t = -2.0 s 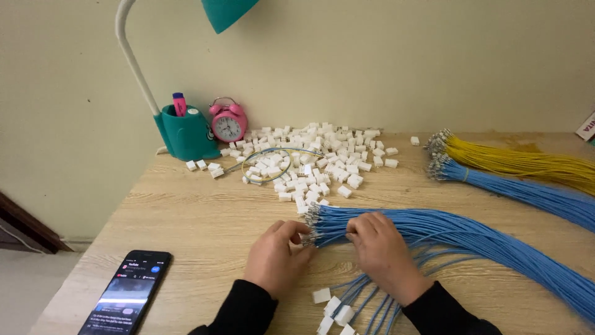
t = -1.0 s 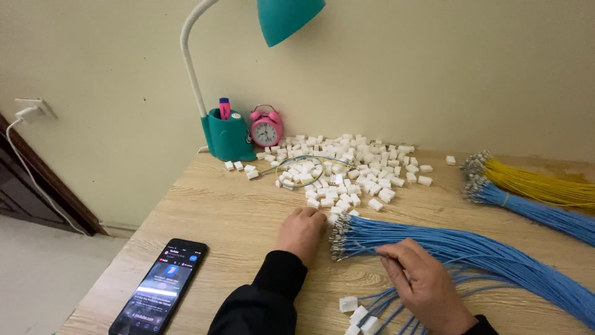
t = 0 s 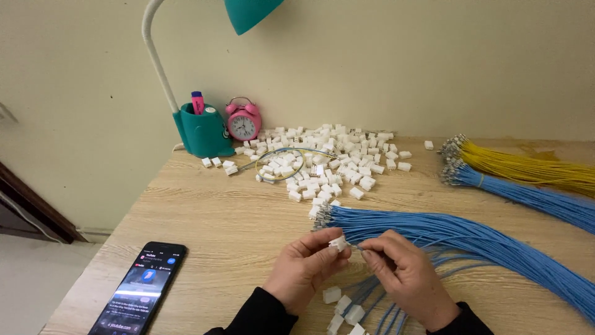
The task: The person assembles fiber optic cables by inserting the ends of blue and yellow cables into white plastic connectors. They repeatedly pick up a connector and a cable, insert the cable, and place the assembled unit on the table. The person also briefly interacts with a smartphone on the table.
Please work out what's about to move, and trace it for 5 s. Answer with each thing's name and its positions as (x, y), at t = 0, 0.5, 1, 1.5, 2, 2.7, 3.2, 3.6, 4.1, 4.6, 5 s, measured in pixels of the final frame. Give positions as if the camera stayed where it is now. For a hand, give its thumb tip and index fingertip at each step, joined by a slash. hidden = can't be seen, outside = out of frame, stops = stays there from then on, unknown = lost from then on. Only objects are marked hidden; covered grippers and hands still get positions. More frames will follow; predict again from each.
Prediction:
white plastic connector: (338, 244) (348, 249) (340, 241) (341, 241) hidden hidden hidden (323, 244) (338, 239) stops
blue cable with metal tip: (360, 248) (368, 248) (373, 245) (377, 244) (376, 246) (380, 242) (381, 242) (375, 242) (368, 246) (364, 248) (364, 249)
left hand: (336, 251)/(339, 234) (346, 263)/(350, 239) (341, 244)/(343, 239) (341, 243)/(345, 237) (186, 320)/(188, 321) (190, 310)/(191, 306) (250, 290)/(249, 301) (323, 252)/(326, 240) (339, 246)/(342, 231) stops
right hand: (366, 254)/(358, 249) (370, 255)/(366, 255) (376, 248)/(373, 250) (380, 245)/(379, 247) (380, 248)/(378, 246) (385, 243)/(381, 242) (383, 243)/(380, 242) (380, 247)/(376, 247) (374, 248)/(369, 252) (369, 252)/(366, 252) (369, 252)/(367, 250)

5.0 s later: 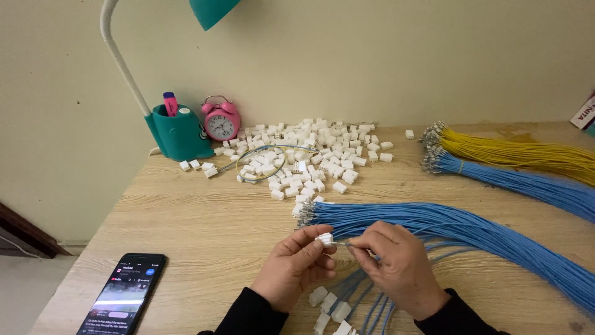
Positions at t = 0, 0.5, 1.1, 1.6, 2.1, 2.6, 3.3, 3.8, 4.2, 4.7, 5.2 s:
white plastic connector: (325, 239) (330, 246) (331, 250) (326, 251) (326, 285) (318, 290) stops
blue cable with metal tip: (349, 244) (345, 247) (345, 254) (344, 253) (346, 280) (341, 280) stops
white plastic connector: hidden hidden hidden hidden hidden hidden hidden hidden (306, 223) (330, 239) (327, 241)
blue cable with metal tip: hidden hidden hidden hidden hidden hidden (332, 263) (328, 273) (349, 229) (348, 241) (344, 243)
left hand: (321, 243)/(329, 230) (329, 250)/(334, 237) (332, 254)/(336, 242) (328, 256)/(334, 245) (327, 295)/(332, 276) (303, 255)/(305, 250) (298, 209)/(304, 201) (291, 217)/(288, 210) (310, 235)/(311, 211) (325, 241)/(337, 230) (324, 242)/(328, 237)
right hand: (353, 247)/(351, 245) (348, 251)/(349, 249) (346, 255)/(347, 252) (348, 258)/(343, 243) (355, 246)/(350, 237) (345, 252)/(342, 244) (336, 261)/(344, 259) (332, 271)/(340, 271) (356, 237)/(351, 231) (352, 245)/(346, 241) (348, 246)/(344, 244)

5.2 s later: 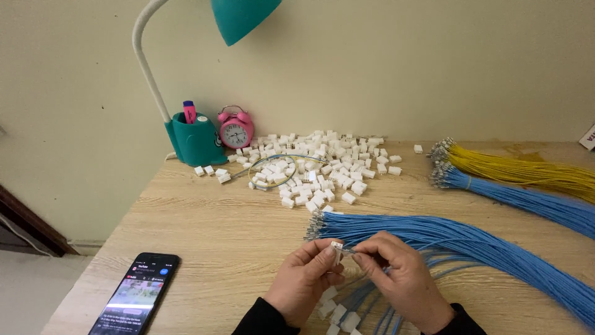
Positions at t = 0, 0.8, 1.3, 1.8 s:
left hand: (333, 251)/(336, 246) (322, 240)/(317, 240) (326, 245)/(325, 237) (326, 245)/(324, 239)

